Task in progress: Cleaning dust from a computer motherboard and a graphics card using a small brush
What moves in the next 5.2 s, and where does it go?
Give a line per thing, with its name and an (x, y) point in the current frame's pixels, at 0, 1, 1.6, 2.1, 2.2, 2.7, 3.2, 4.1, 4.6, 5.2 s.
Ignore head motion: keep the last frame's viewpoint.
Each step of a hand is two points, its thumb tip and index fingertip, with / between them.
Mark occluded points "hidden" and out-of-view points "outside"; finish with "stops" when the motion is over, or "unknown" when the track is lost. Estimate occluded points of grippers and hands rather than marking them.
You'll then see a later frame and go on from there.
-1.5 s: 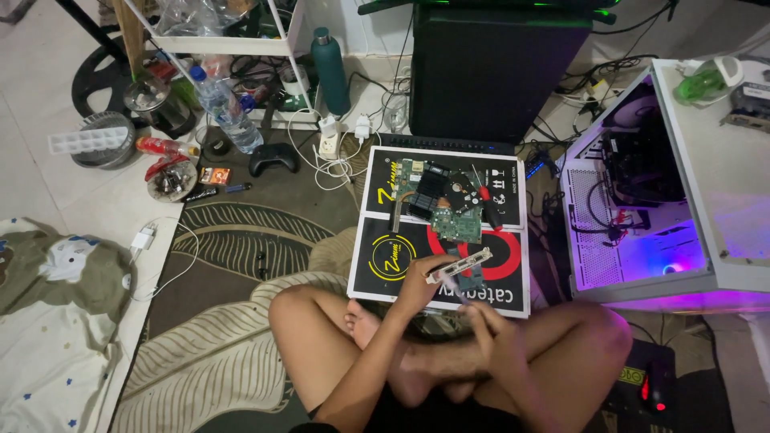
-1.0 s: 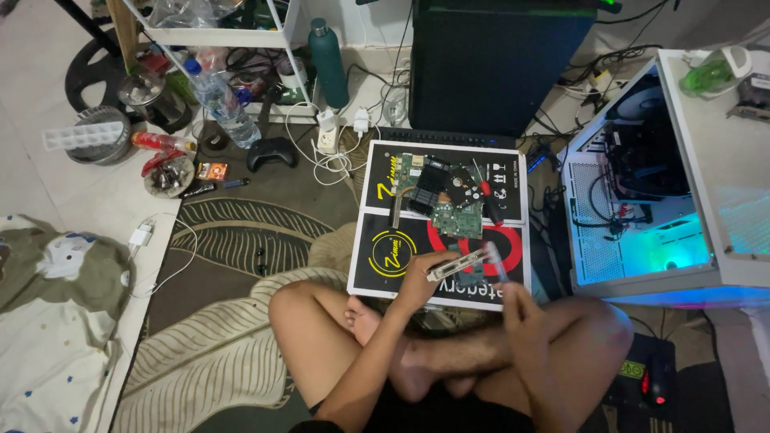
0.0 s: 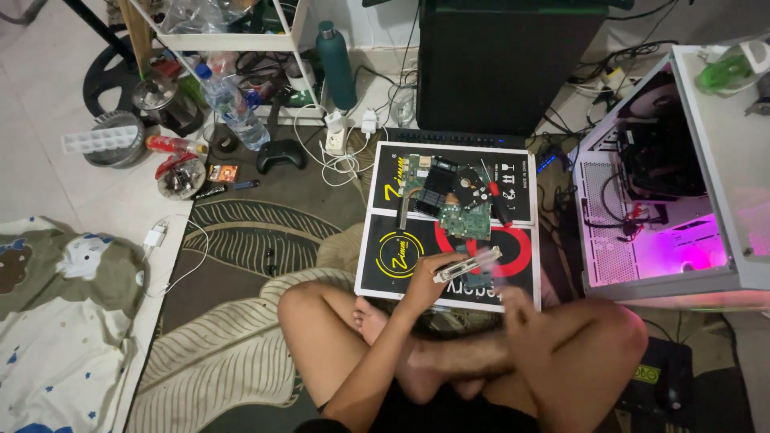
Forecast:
small pink toothbrush: (497, 281) (489, 286) (516, 281) (505, 279) (497, 280) (462, 301) (467, 300) (474, 289) (508, 276) (468, 301)
right hand: (517, 292)/(559, 323) (492, 311)/(481, 303) (529, 300)/(559, 328) (505, 304)/(504, 274) (499, 307)/(498, 275) (468, 324)/(459, 299) (474, 321)/(466, 298) (485, 319)/(475, 285) (510, 304)/(509, 274) (494, 318)/(482, 308)

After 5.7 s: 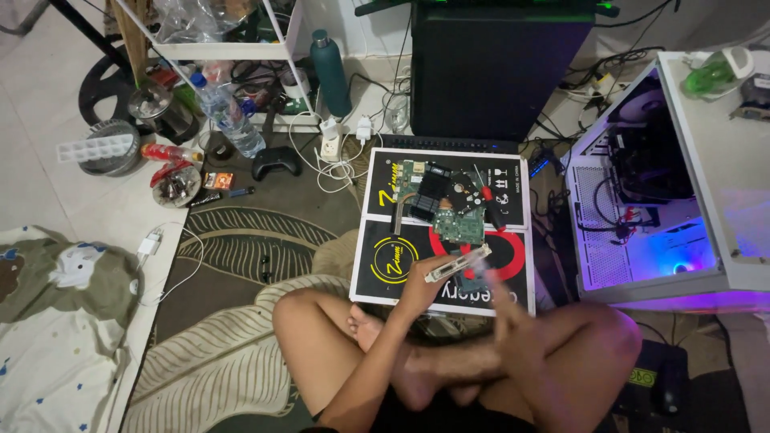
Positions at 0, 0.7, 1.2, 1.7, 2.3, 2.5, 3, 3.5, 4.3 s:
small pink toothbrush: (492, 280) (481, 274) (513, 273) (483, 291) (501, 277) (498, 276) (476, 290) (464, 306) (469, 296)
right hand: (494, 310)/(489, 282) (492, 304)/(487, 277) (515, 294)/(523, 285) (498, 309)/(493, 285) (506, 300)/(503, 275) (504, 300)/(500, 274) (503, 307)/(493, 288) (493, 309)/(519, 329) (480, 320)/(476, 305)

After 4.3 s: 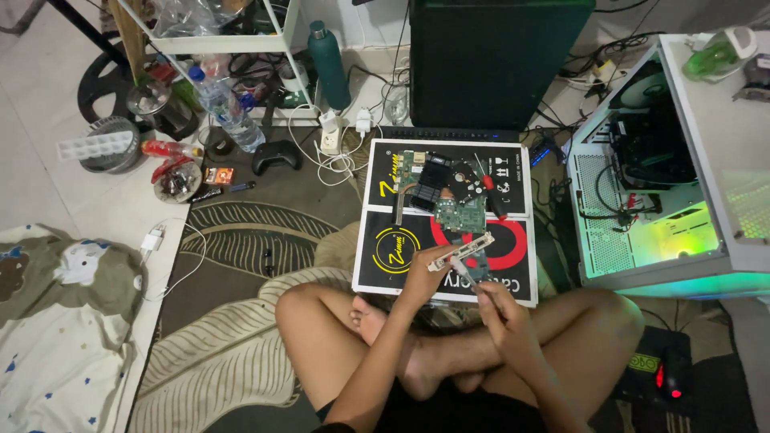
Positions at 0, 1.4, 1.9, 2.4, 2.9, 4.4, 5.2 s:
graphics card with silver bracket: (461, 253) (461, 250) (463, 253) (468, 262) (468, 262) (471, 265) (468, 260)
small pink toothbrush: (470, 281) (489, 267) (486, 268) (498, 272) (514, 269) (518, 267) (496, 272)
left hand: (450, 268)/(458, 248) (458, 261)/(464, 247) (454, 268)/(464, 249) stops
right hand: (482, 305)/(478, 290) (502, 290)/(493, 277) (498, 291)/(486, 280) (503, 294)/(489, 284) (513, 294)/(497, 284) (524, 289)/(572, 324) (508, 295)/(537, 317)

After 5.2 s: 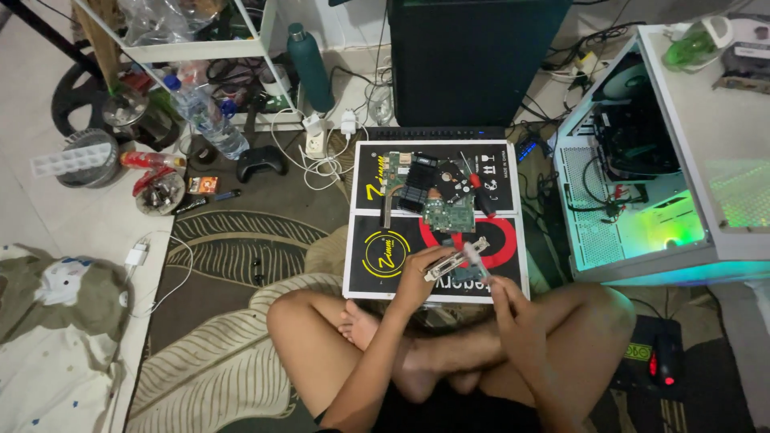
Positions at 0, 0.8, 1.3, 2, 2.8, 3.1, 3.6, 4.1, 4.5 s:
small pink toothbrush: (482, 271) (500, 269) (503, 260) (466, 280) stops
right hand: (495, 292)/(524, 313) (504, 294)/(524, 311) (505, 288)/(508, 290) (484, 300)/(469, 295) stops

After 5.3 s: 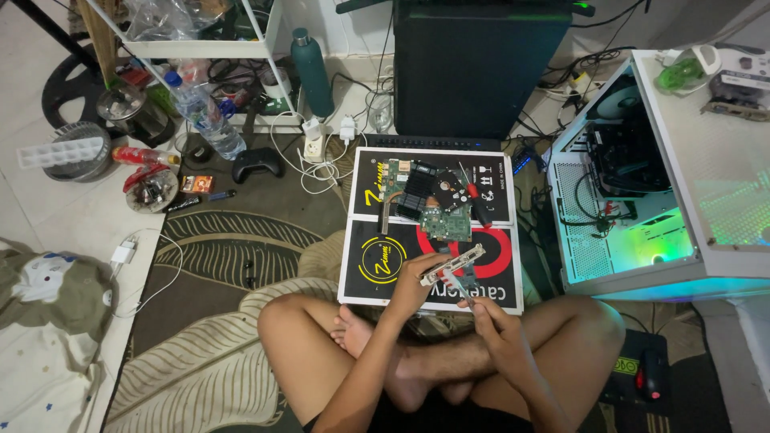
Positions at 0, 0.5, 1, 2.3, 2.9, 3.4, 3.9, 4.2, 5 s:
small pink toothbrush: (462, 290) (461, 290) (461, 291) (500, 277) (465, 295) (480, 290) (488, 283) (467, 296) (478, 285)
right hand: (477, 311)/(460, 307) (477, 312)/(460, 309) (477, 315)/(463, 311) (504, 297)/(538, 331) (486, 313)/(479, 298) (491, 305)/(481, 295) (491, 305)/(481, 295) (494, 307)/(513, 323) (487, 305)/(476, 293)

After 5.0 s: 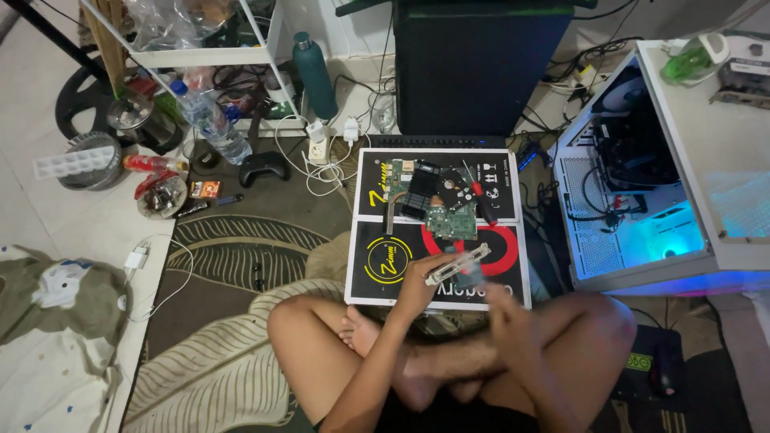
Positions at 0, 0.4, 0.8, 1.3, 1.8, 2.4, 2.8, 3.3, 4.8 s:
small pink toothbrush: (484, 283) (482, 283) (492, 283) (503, 274) (496, 272) (497, 277) (513, 271) (456, 308) (497, 270)
right hand: (493, 303)/(482, 290) (492, 303)/(485, 288) (506, 297)/(522, 317) (505, 301)/(496, 288) (500, 305)/(493, 296) (508, 304)/(513, 337) (521, 287)/(555, 322) (479, 319)/(471, 306) (498, 296)/(487, 283)

